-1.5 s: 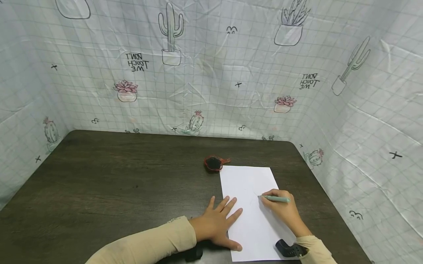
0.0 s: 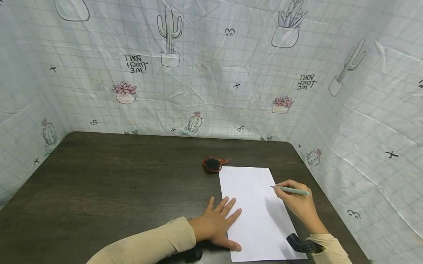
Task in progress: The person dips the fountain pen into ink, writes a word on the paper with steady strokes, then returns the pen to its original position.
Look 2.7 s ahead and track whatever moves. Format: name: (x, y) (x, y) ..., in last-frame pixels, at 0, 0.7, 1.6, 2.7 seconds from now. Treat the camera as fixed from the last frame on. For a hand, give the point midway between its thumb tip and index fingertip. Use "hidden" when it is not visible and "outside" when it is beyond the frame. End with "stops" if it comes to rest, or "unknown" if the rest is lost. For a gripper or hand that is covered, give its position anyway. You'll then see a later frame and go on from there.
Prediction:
pale green fountain pen: (291, 190) (264, 171) (235, 168) (231, 170)
right hand: (281, 187) (259, 165) (238, 163) (236, 164)

